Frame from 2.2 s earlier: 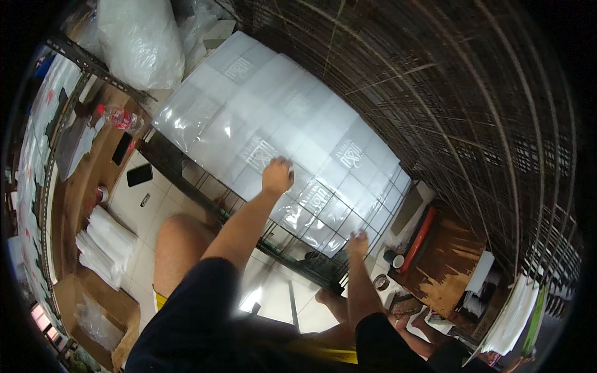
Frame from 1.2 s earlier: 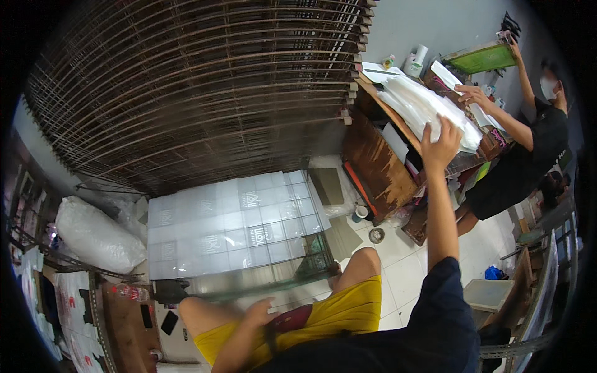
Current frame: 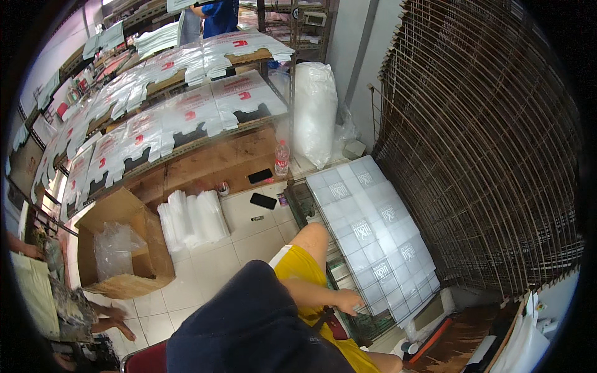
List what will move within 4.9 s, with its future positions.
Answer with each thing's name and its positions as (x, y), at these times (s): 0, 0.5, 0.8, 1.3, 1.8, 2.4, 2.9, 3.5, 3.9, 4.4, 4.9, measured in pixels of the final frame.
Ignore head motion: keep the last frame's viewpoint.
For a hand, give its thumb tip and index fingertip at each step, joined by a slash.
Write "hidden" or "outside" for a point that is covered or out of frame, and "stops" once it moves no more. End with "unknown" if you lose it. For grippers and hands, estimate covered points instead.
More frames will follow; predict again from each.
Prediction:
translucent plastic bag with white logo: (498, 341) (465, 339) (430, 327) (413, 317) (410, 289) (384, 275) (379, 274) (382, 276) (383, 270) stops
left hand: (353, 317)/(361, 307) (415, 323)/(407, 352) (386, 283)/(398, 316) (385, 279)/(388, 280) (387, 245)/(390, 241) (350, 253)/(353, 251) (345, 253)/(347, 252) (344, 264)/(343, 258) (336, 292)/(339, 284) (327, 304)/(322, 301) (330, 293)/(321, 289)

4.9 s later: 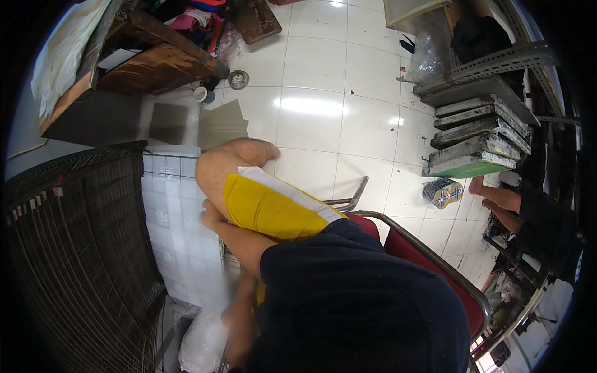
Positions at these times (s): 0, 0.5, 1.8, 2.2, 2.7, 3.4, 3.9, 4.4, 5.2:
translucent plastic bag with white logo: hidden hidden hidden (58, 43) (16, 205) (158, 291) (190, 255) (141, 202) (175, 175)
left hand: (249, 267)/(255, 266) (259, 256)/(260, 255) (261, 244)/(263, 242) (259, 244)/(261, 242) (167, 273)/(163, 249) (142, 294)/(129, 285) (185, 289)/(180, 281) (145, 237)/(143, 232) (197, 207)/(192, 203)
right hand: (204, 214)/(205, 205) (175, 183)/(172, 175) unknown

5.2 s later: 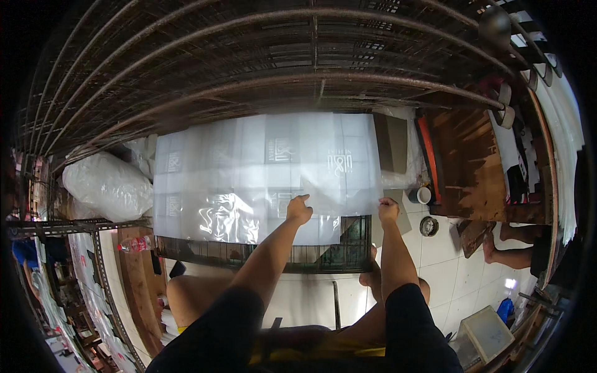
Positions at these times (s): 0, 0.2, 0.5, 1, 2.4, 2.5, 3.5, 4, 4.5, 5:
translucent plastic bag with white logo: (340, 165) (343, 164) (342, 162) (341, 162) (350, 135) stops
translucent plastic bag with white logo: hidden hidden hidden hidden hidden hidden (520, 318) outside (288, 327) (165, 204)
left hand: (307, 208)/(308, 195) (307, 210)/(308, 197) (301, 213)/(301, 199) (272, 249)/(271, 236) (235, 272)/(244, 267) (245, 268)/(254, 267) (312, 277)/(340, 269) (191, 307)/(255, 287) (202, 236)/(209, 230) (126, 211)/(126, 209)

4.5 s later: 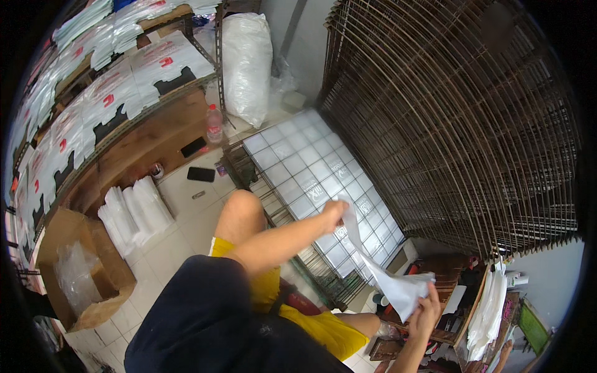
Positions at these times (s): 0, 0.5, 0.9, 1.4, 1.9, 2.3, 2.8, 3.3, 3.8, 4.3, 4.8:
translucent plastic bag with white logo: (387, 278) (319, 159) (309, 132) (310, 139) (311, 137) (317, 135) stops
left hand: (347, 206)/(349, 207) (287, 119)/(288, 119) (276, 117)/(266, 113) (283, 196)/(281, 188) (259, 222)/(257, 220) (255, 215)/(253, 216) (302, 199)/(304, 186) (317, 266)/(321, 248) stops
right hand: (421, 300)/(428, 282) (354, 190)/(359, 178) (330, 168)/(335, 161) (329, 172)/(334, 169) (329, 169)/(334, 166) (322, 207)/(326, 202) (408, 287)/(415, 284) (451, 334)/(460, 335) stops

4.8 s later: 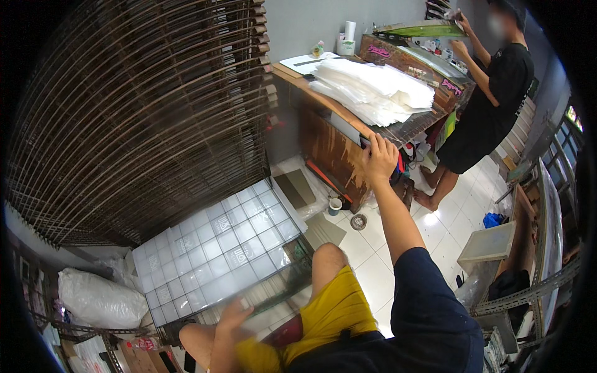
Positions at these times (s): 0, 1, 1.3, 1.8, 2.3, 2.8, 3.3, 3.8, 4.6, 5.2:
translucent plastic bag with white logo: hidden (387, 59) (379, 79) (374, 53) (312, 186) (278, 247) (172, 281) (157, 292) (172, 295) (170, 297)
left hand: (253, 309)/(241, 296) (252, 312)/(240, 303) (252, 312)/(240, 304) (250, 302)/(237, 288) (241, 218)/(283, 218) (267, 264)/(274, 266) (142, 294)/(142, 294) (147, 327)/(143, 329) (159, 325)/(155, 327) (224, 352)/(216, 355)
right hand: (370, 148)/(374, 134) (357, 98)/(363, 86) (357, 86)/(360, 69) (393, 49)/(391, 42) (405, 94)/(383, 65) (250, 182)/(230, 169) (192, 250)/(190, 250) (193, 286)/(191, 285) (204, 293)/(203, 292) (210, 301)/(209, 298)

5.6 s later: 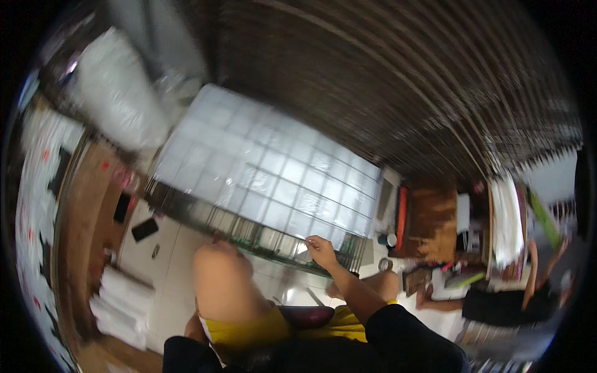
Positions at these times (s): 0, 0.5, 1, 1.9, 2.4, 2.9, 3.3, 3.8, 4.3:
translucent plastic bag with white logo: hidden (549, 275) (549, 275) (547, 262) (431, 286) (325, 234) (275, 162) (268, 140) (270, 145)
left hand: (213, 288)/(206, 284) (215, 266)/(208, 262) (209, 271)/(203, 268) (358, 264)/(351, 241) (359, 253)/(364, 249) (254, 198)/(251, 195) (208, 140)/(209, 138) (213, 168)/(200, 169) (216, 182)/(207, 182)
right hand: (309, 244)/(308, 239) (436, 256)/(438, 252) (519, 231)/(533, 226) (556, 284)/(559, 280) (502, 302)/(504, 293) (396, 243)/(394, 231) (340, 169)/(337, 158) (314, 176)/(316, 165) (312, 174)/(315, 164)

